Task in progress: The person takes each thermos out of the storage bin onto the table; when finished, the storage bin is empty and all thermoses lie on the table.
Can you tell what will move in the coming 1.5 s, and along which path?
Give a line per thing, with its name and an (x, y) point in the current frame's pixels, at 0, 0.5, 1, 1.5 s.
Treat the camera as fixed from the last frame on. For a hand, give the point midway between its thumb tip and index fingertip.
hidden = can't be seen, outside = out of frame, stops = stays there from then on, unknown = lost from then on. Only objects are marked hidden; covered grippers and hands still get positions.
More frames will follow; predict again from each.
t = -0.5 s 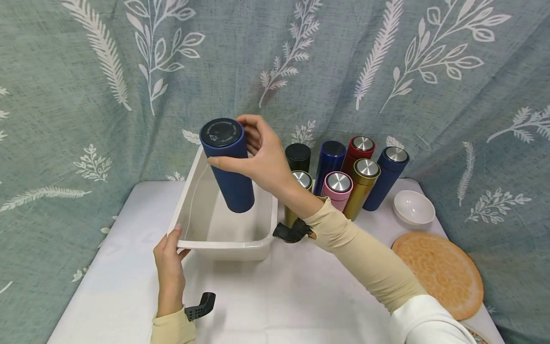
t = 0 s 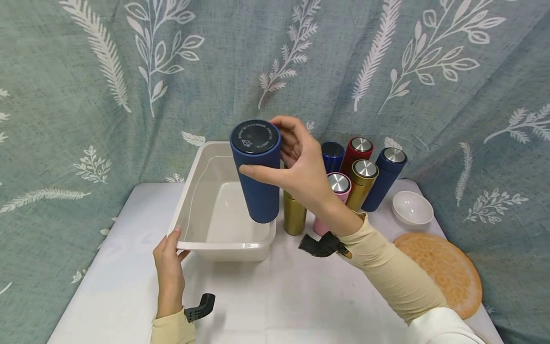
matte navy blue thermos with black top: (259, 172) (305, 188) (345, 212) (379, 217)
right hand: (249, 146) (301, 164) (344, 190) (374, 191)

